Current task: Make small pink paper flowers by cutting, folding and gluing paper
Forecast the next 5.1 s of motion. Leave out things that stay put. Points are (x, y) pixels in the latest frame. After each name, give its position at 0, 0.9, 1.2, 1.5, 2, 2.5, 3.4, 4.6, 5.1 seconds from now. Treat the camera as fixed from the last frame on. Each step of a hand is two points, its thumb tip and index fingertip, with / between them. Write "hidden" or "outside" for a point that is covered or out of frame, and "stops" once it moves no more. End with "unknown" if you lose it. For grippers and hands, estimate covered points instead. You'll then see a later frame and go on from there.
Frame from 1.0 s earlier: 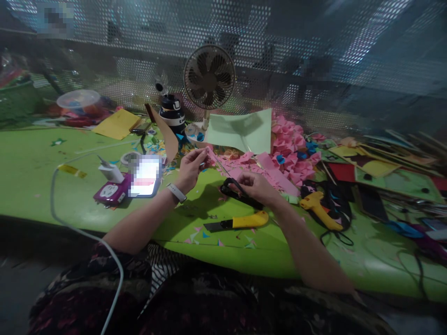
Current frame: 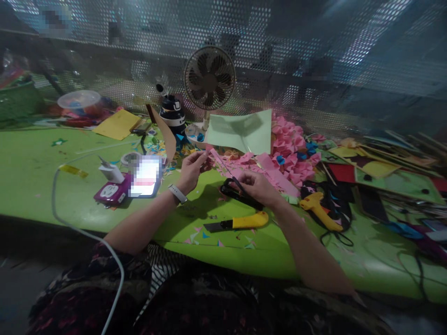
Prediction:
black-handled scissors: (233, 181) (234, 180) (234, 180) (234, 180) (233, 180) (232, 181) (232, 181) (210, 202) (210, 202)
small pink paper cutout: (211, 153) (212, 153) (212, 153) (212, 153) (214, 155) (214, 155) (214, 156) (198, 167) (199, 164)
left hand: (211, 152)/(209, 156) (212, 152)/(209, 155) (212, 152)/(210, 155) (212, 153)/(209, 155) (214, 154)/(212, 156) (213, 155)/(211, 157) (215, 157)/(212, 159) (199, 163)/(195, 167) (200, 159)/(196, 163)
right hand: (228, 186)/(239, 187) (228, 186)/(240, 186) (229, 185)/(240, 186) (229, 186)/(240, 186) (228, 187)/(240, 187) (228, 186)/(240, 186) (226, 185)/(237, 187) (220, 194)/(221, 197) (247, 175)/(242, 176)

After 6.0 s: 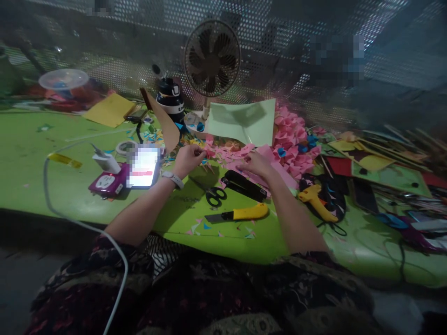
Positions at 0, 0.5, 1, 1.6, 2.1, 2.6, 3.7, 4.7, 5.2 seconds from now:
pink paper rectangle: (237, 166) (237, 166) (237, 166) (224, 154) (223, 156) (225, 155) (226, 157) (225, 156) (224, 152)
left hand: (205, 153)/(203, 158) (208, 156)/(206, 160) (211, 156)/(208, 159) (218, 148)/(218, 150) (222, 156)/(224, 155) (226, 160)/(228, 155) (226, 161)/(229, 157) (228, 160)/(224, 154) (225, 159)/(220, 147)
right hand: (237, 166)/(243, 162) (239, 166)/(245, 160) (249, 145)/(246, 146) (234, 163)/(223, 150) (222, 165)/(221, 163) (227, 155)/(230, 155) (227, 155)/(232, 156) (232, 150)/(238, 156) (225, 160)/(228, 164)

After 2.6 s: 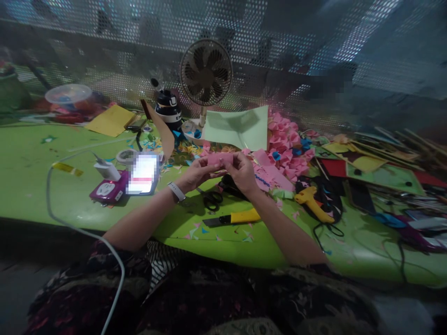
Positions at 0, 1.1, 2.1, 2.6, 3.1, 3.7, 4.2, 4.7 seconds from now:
left hand: (220, 164)/(223, 160) (221, 166)/(224, 162) (222, 164)/(220, 159) (220, 163)/(215, 153) (215, 163)/(212, 151) (219, 162)/(215, 167) (213, 161)/(209, 164) (217, 164)/(211, 167)
right hand: (222, 160)/(225, 160) (221, 160)/(227, 160) (227, 155)/(233, 161) (220, 165)/(224, 168) (226, 165)/(230, 168) (220, 168)/(223, 169) (227, 168)/(222, 157) (221, 170)/(213, 168)

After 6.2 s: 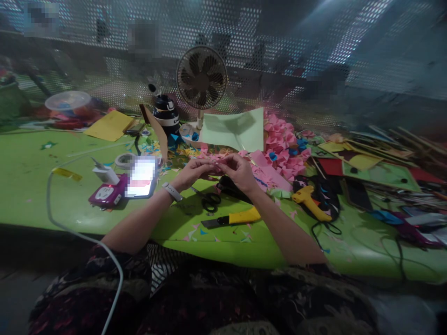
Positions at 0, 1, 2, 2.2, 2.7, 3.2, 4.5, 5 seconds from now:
pink paper rectangle: (217, 164) (220, 169) (216, 164) (214, 160) (209, 158) (204, 160) (204, 169) (202, 164)
left hand: (216, 166)/(219, 168) (225, 175)/(223, 181) (220, 169)/(215, 172) (216, 163)/(213, 164) (215, 161)/(210, 163) (209, 161)/(205, 165) (206, 167)/(203, 172) (205, 167)/(204, 169)
right hand: (216, 164)/(220, 163) (217, 163)/(223, 165) (241, 147)/(235, 146) (262, 141)/(257, 144) (260, 169)/(256, 170) (262, 174)/(260, 176) (279, 170)/(275, 170) (291, 169)/(283, 167)

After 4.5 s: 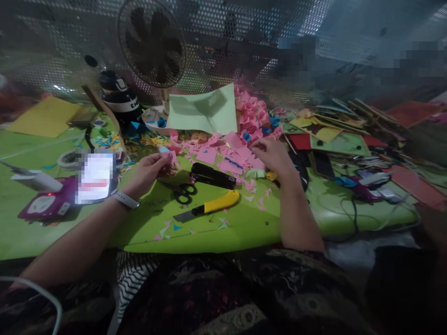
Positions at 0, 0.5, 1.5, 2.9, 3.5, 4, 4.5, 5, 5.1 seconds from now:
black-handled scissors: (181, 192) (181, 192) (181, 192) (187, 172) stops
pink paper rectangle: (171, 158) (168, 153) (130, 132) (149, 138) (165, 152) (168, 156) stops
left hand: (172, 156)/(171, 162) (172, 156)/(172, 158) (137, 132)/(137, 141) (153, 143)/(157, 143) (173, 154)/(171, 157) (175, 159)/(177, 162) (178, 161)/(178, 164) (173, 156)/(175, 163) (174, 156)/(174, 163)
right hand: (252, 150)/(249, 150) (263, 147)/(256, 146) (261, 136)/(258, 136) (191, 183)/(194, 178) (186, 187)/(199, 178) (185, 188)/(197, 181) (185, 187)/(198, 181) (188, 183)/(202, 181) (188, 183)/(202, 181)

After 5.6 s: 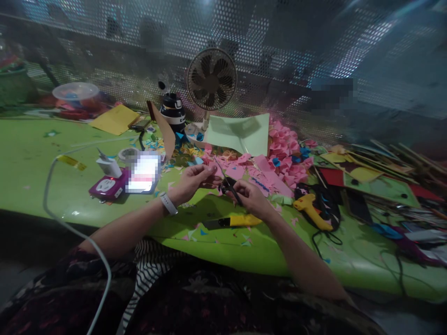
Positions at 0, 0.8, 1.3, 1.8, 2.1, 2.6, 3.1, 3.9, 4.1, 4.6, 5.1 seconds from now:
black-handled scissors: (227, 182) (227, 183) (227, 183) (231, 185) (225, 186) (216, 204) (211, 204) stops
pink paper rectangle: (212, 167) (212, 167) (212, 167) (206, 162) (201, 149) (202, 151) (199, 157) (195, 180) stops
left hand: (217, 168)/(214, 175) (218, 170)/(214, 174) (216, 168)/(212, 173) (202, 155)/(206, 161) (195, 151)/(198, 150) (200, 158)/(199, 152) (204, 161)/(200, 160) (193, 175)/(191, 170) (193, 177)/(190, 174) (194, 172)/(189, 172) (196, 169)/(192, 170)
right hand: (224, 194)/(234, 195) (224, 195)/(236, 195) (225, 194)/(236, 195) (228, 189)/(236, 191) (224, 196)/(230, 196) (215, 208)/(219, 203) (228, 184)/(230, 186) (259, 187)/(257, 186) (261, 181)/(256, 179) (250, 188)/(247, 183) (251, 187)/(251, 185)

